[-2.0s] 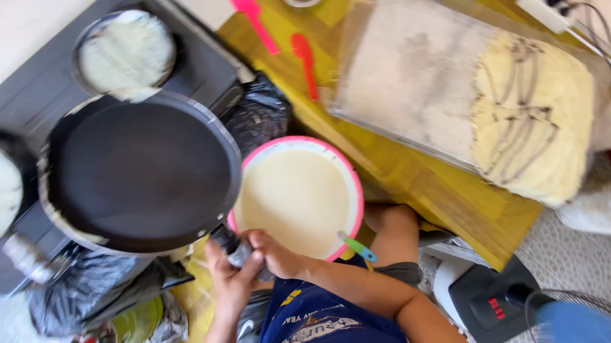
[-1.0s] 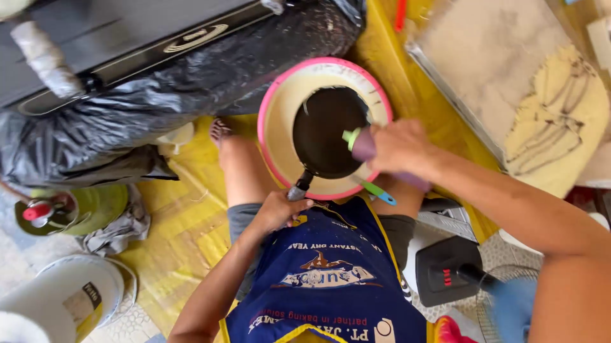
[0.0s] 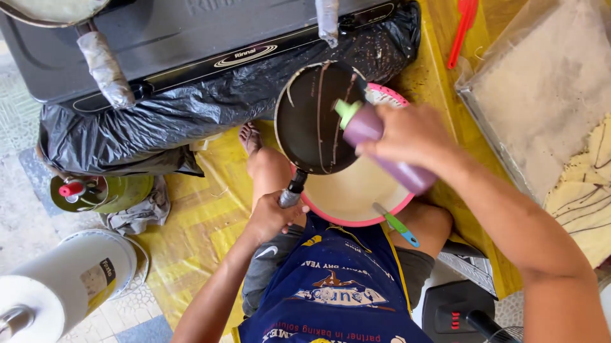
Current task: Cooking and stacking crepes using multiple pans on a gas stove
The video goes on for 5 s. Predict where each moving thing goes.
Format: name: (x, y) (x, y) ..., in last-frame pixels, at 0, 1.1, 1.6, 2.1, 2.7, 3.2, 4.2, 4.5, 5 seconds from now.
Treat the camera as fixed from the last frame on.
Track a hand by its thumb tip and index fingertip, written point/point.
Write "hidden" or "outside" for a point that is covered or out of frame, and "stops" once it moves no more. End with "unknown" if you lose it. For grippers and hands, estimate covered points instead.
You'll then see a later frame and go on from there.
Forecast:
black frying pan with wrapped handle: (323, 118) (78, 131) (342, 92) (470, 248) outside outside (490, 217) (318, 144) (336, 154)
squeeze bottle with green cap: (387, 148) (273, 85) (253, 69) stops
red spatula: (462, 30) (462, 30) (469, 17) (484, 267) outside outside (466, 271) (460, 63) (456, 71)
ladle with green handle: (393, 222) (393, 222) (393, 222) (393, 222) (393, 222) (393, 222) (393, 222) (393, 222) (376, 218)
left hand: (305, 209)/(296, 211) (183, 271)/(189, 265) (318, 201)/(308, 199) (412, 277)/(399, 275) outside outside (401, 274)/(385, 275) (297, 253)/(289, 253) (311, 228)/(297, 239)
right hand: (363, 150)/(379, 125) (277, 106)/(305, 63) (461, 47)/(473, 26) (474, 293)/(483, 277) outside outside (448, 290)/(463, 276) (457, 91)/(455, 81) (376, 222)/(383, 211)

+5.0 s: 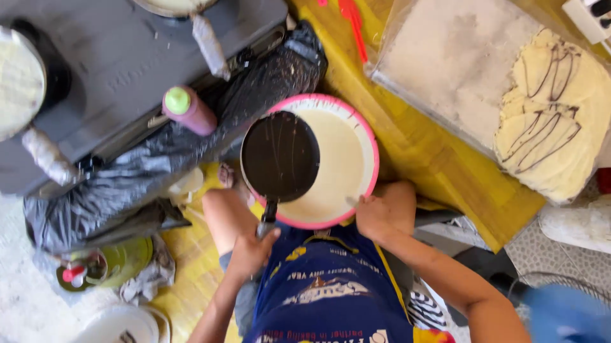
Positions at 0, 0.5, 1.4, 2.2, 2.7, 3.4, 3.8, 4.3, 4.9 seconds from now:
black frying pan with wrapped handle: (280, 156) (286, 148) (284, 132) (333, 157) (341, 156) (349, 160) (353, 154) (336, 153) (310, 157)
ladle with green handle: (355, 203) (385, 170) (361, 165) (366, 176) (404, 171) (401, 165) (378, 174) (382, 184) (361, 207)
left hand: (277, 230)/(268, 244) (266, 227)/(251, 231) (266, 199)/(269, 213) (309, 202)/(305, 219) (311, 232)/(303, 238) (314, 233)/(309, 243) (317, 234)/(311, 242) (305, 231)/(300, 237) (268, 215)/(252, 223)
right hand: (359, 207)/(363, 194) (410, 183)/(408, 175) (407, 201)/(402, 183) (405, 213)/(402, 192) (431, 220)/(439, 200) (430, 215)/(437, 197) (414, 217)/(418, 201) (416, 232)/(423, 215) (385, 223)/(376, 214)

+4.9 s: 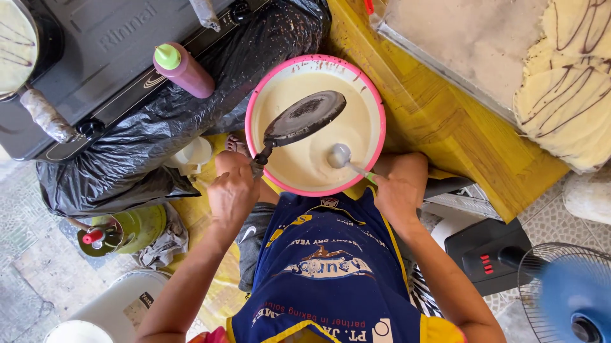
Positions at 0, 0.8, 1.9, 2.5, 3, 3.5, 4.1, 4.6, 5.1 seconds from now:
black frying pan with wrapped handle: (305, 118) (293, 103) outside (21, 75) stops
black frying pan with wrapped handle: (13, 46) (13, 46) (366, 63) outside outside (187, 16) (108, 142) (310, 124) (360, 130)
squeeze bottle with green cap: (183, 71) (183, 71) (183, 71) (183, 71) (183, 71) (189, 71) (195, 72) (358, 150) (425, 190)
ladle with green handle: (358, 170) hidden (380, 187) stops
crepe with chocolate stripes: (13, 44) (13, 44) (364, 60) (564, 94) (596, 76) stops
left hand: (260, 173)/(244, 180) (291, 176)/(289, 180) (33, 99)/(46, 111) unknown
right hand: (382, 186)/(374, 177) (251, 167)/(246, 161) (406, 174)/(378, 150) (578, 130)/outside outside (314, 125)/(292, 152) (181, 95)/(191, 53) (339, 169)/(347, 130) (397, 198)/(412, 168)

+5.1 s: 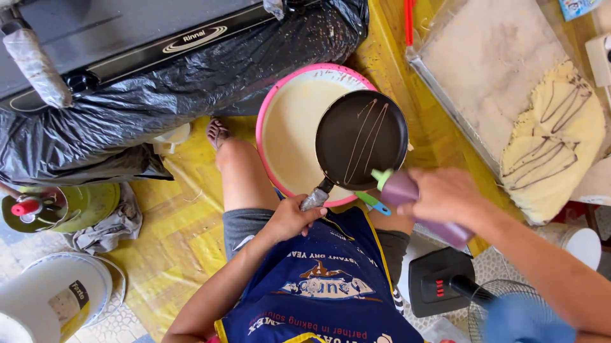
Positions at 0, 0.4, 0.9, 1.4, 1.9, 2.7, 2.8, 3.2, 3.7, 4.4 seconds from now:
black frying pan with wrapped handle: (362, 140) (176, 79) (134, 62) (357, 83) (441, 284) (390, 110) (333, 84) (293, 129) (290, 137) (326, 132)
squeeze bottle with green cap: (422, 207) (323, 52) (274, 47) (232, 43) stops
red spatula: (409, 21) (409, 21) outside (465, 36) (402, 322) (422, 139) (419, 68) outside (395, 33) (395, 33)
ladle with green handle: (370, 201) (370, 201) (370, 201) (370, 201) (370, 201) (370, 201) (370, 201) (370, 201) (358, 170) (380, 168)
left hand: (324, 212)/(314, 214) (204, 204)/(203, 206) (210, 197)/(209, 191) (323, 174)/(316, 185) (404, 286)/(391, 280) (336, 196)/(331, 196) (298, 187)/(295, 193) (271, 207)/(273, 208) (265, 204)/(249, 221) (286, 177)/(274, 191)
right hand: (401, 210)/(413, 185) (308, 70)/(336, 23) (391, 34)/(394, 10) (459, 77)/(475, 53) (394, 329)/(395, 328) (415, 165)/(422, 151) (408, 101)/(421, 77) (390, 58)/(395, 33) (375, 180)/(374, 177) (420, 215)/(419, 190)

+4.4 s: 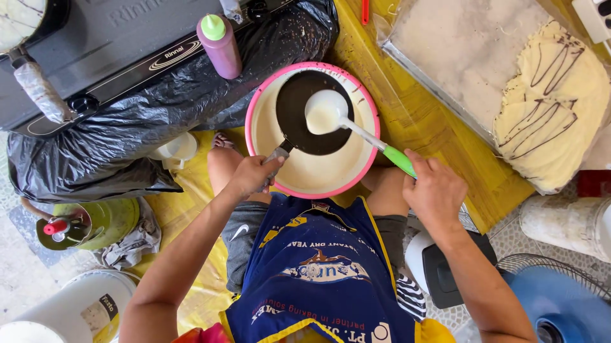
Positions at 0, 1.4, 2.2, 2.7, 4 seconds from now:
black frying pan with wrapped handle: (314, 112) (342, 129) (384, 127) (351, 110) (284, 122)
ladle with green handle: (368, 136) (377, 132) (431, 121) (436, 123) (362, 191)
left hand: (281, 160)/(272, 175) (311, 157)/(299, 171) (334, 203)/(332, 205) (304, 176)/(296, 182) (276, 208)/(274, 209)
right hand: (414, 177)/(409, 151) (416, 178)/(416, 155) (471, 182)/(472, 150) (466, 177)/(475, 153) (379, 118)/(379, 109)

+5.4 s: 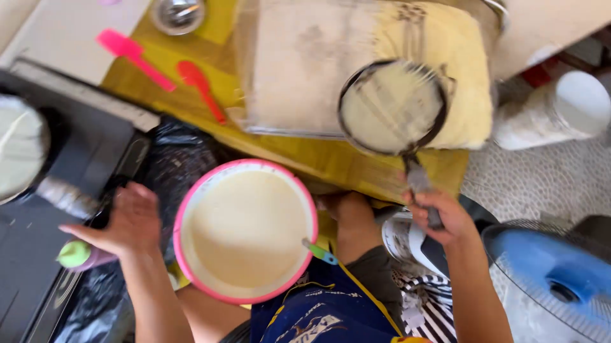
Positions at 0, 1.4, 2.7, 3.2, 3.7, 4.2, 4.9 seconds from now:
black frying pan with wrapped handle: (393, 108) outside (232, 266) outside (78, 311) (211, 277) (208, 261)
squeeze bottle with green cap: (84, 255) (84, 255) (321, 277) (134, 211) (108, 229) stops
crepe with chocolate stripes: (393, 108) (414, 98) stops
left hand: (65, 232)/(116, 195) outside (275, 314)/(278, 326) outside outside (254, 338)/(248, 339) (243, 318)/(244, 342)
right hand: (421, 199)/(403, 177) (159, 241)/(173, 230) (306, 290)/(313, 246) (126, 241)/(119, 198) (67, 293)/(42, 279) (216, 221)/(203, 233) (405, 250)/(399, 226)

